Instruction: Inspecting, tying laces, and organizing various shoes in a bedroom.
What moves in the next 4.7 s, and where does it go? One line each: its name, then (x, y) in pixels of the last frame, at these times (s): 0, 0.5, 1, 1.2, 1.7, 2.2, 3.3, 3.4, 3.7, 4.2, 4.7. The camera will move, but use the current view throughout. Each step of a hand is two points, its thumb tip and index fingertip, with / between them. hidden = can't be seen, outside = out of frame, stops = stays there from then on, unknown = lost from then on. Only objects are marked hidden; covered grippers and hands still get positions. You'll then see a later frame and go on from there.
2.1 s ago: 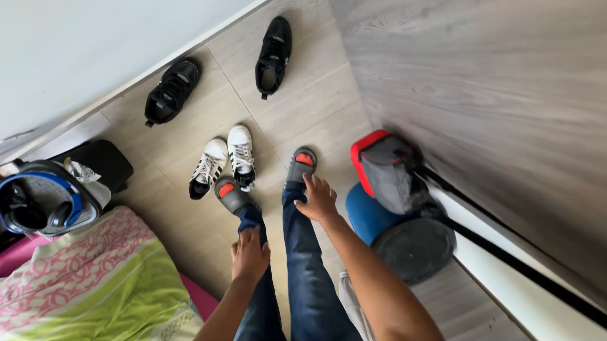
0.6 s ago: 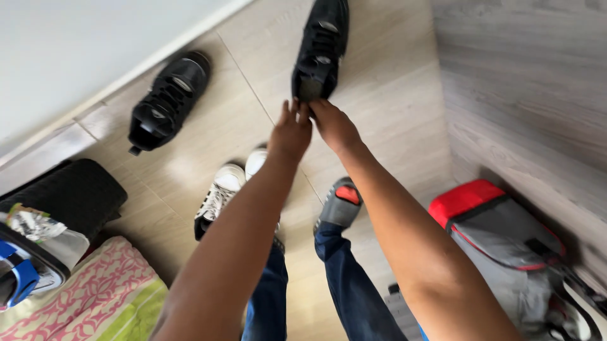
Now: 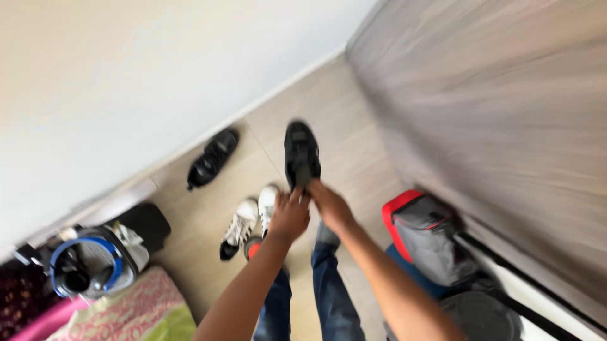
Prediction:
black sneaker with white star logo: (302, 156) outside hidden hidden hidden hidden hidden hidden hidden hidden hidden
left hand: (306, 213)/(306, 196) outside outside unknown
right hand: (316, 198)/(311, 185) outside unknown

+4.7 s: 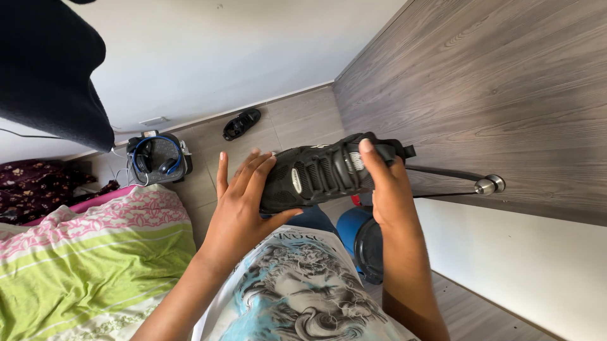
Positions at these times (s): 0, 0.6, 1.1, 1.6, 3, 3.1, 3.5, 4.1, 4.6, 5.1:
black sneaker with white star logo: (322, 171) (299, 162) (291, 164) (285, 165) (288, 161) (288, 161) (286, 165) (285, 172) stops
left hand: (298, 214)/(271, 158) (310, 208)/(284, 170) (287, 186)/(267, 196) (267, 186)/(271, 176) (271, 200)/(276, 190) (271, 200)/(276, 192) (271, 206)/(275, 193) (272, 207)/(274, 196) (268, 205)/(272, 196) (267, 206)/(271, 200)
right hand: (376, 145)/(373, 147) (316, 167)/(315, 175) (284, 212)/(286, 192) (298, 196)/(293, 165) (299, 191)/(297, 183) (301, 189)/(298, 185) (299, 192)/(299, 182) (306, 203)/(305, 185) (322, 196)/(317, 168) (314, 202)/(313, 190)

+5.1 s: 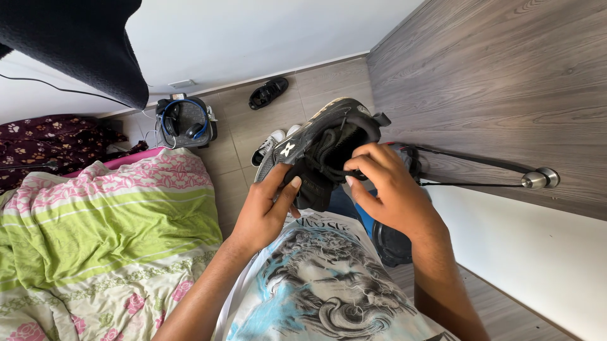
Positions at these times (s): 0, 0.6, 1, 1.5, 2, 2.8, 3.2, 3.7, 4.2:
black sneaker with white star logo: (318, 150) (320, 148) (318, 146) (315, 154) (308, 157) (312, 161) (325, 161) (343, 160) (388, 136)
left hand: (298, 182)/(302, 176) (302, 180)/(304, 174) (298, 178)/(300, 170) (297, 181)/(297, 180) (295, 182)/(293, 176) (301, 186)/(296, 184) (310, 186)/(302, 182) (340, 178)/(326, 180) (387, 149)/(373, 154)
right hand: (349, 183)/(349, 170) (374, 160)/(373, 172) (381, 184)/(373, 185) (377, 180)/(365, 167) (346, 166)/(340, 141) (367, 170)/(366, 157) (409, 149)/(410, 136) (391, 164)/(391, 126) (430, 121)/(421, 97)

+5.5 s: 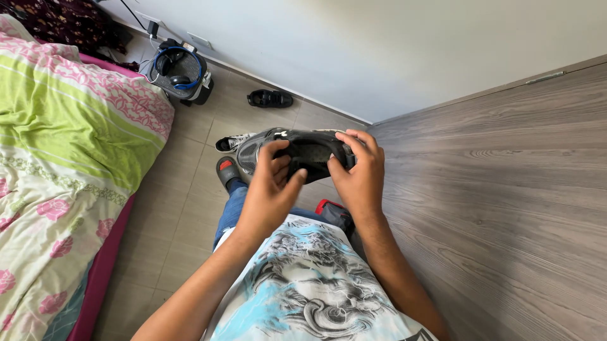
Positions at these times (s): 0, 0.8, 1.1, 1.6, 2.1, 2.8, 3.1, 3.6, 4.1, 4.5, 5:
black sneaker with white star logo: (294, 155) (270, 155) (238, 138) (208, 133) (184, 122) (152, 109) (160, 106) (215, 115) (157, 165) (137, 217) (102, 250)
left hand: (306, 175)/(289, 143) (258, 168)/(254, 146) (239, 156)/(235, 135) (210, 150)/(216, 128) (187, 135)/(196, 115) (171, 130)/(172, 99) (237, 144)/(217, 107) (293, 147)/(257, 115) (200, 183)/(170, 185) (137, 224)/(134, 231) (100, 251)/(104, 264)
right hand: (334, 159)/(338, 136) (306, 163)/(312, 135) (259, 155)/(251, 118) (237, 109)/(235, 101) (234, 95)/(235, 76) (212, 108)/(200, 123) (215, 94)/(205, 109) (250, 106)/(248, 122) (199, 147)/(200, 158) (160, 198)/(161, 199) (147, 238)/(136, 211)

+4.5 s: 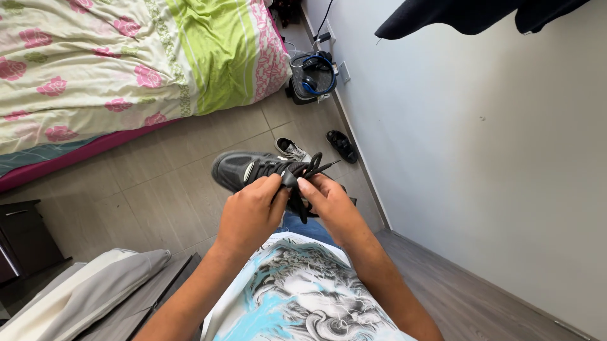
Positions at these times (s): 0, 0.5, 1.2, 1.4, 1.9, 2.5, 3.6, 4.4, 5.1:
black sneaker with white star logo: (280, 180) (247, 183) (241, 184) (239, 187) (241, 194) (226, 207) (199, 211) (193, 231) (155, 212)
left hand: (286, 189)/(277, 191) (256, 187)/(243, 195) (245, 185)/(233, 199) (246, 189)/(235, 201) (246, 200)/(234, 209) (227, 234)/(208, 230) (214, 227)/(199, 235) (206, 215)/(198, 227) (153, 209)/(154, 228)
right hand: (304, 182)/(293, 178) (278, 202)/(289, 178) (258, 234)/(260, 212) (276, 222)/(279, 200) (320, 176)/(329, 184) (290, 203)/(281, 190) (237, 205)/(239, 204) (212, 214)/(217, 218) (180, 222)/(197, 219)

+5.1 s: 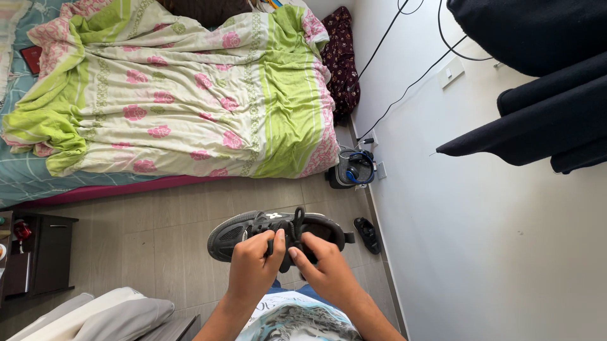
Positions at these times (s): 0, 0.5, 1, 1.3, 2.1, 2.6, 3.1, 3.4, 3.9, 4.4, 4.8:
black sneaker with white star logo: (277, 237) (286, 240) (309, 231) (313, 236) (320, 237) (319, 230) (308, 227) (299, 213) (303, 182) (310, 136) (278, 125)
left hand: (281, 233)/(271, 251) (324, 259)/(306, 268) (307, 259)/(296, 217) (282, 260)/(288, 209) (301, 269)/(294, 214) (292, 256)/(293, 218) (276, 255)/(278, 218) (279, 245)/(263, 210) (290, 218)/(277, 186) (289, 170)/(286, 137) (274, 152)/(257, 121)
right hand: (294, 250)/(304, 252) (327, 232)/(307, 252) (353, 232)/(329, 234) (355, 229)/(330, 239) (338, 227)/(322, 234) (324, 231)/(313, 235) (305, 232)/(299, 239) (277, 241)/(288, 210) (279, 208)/(286, 187) (292, 160)/(295, 137) (321, 104)/(311, 52)

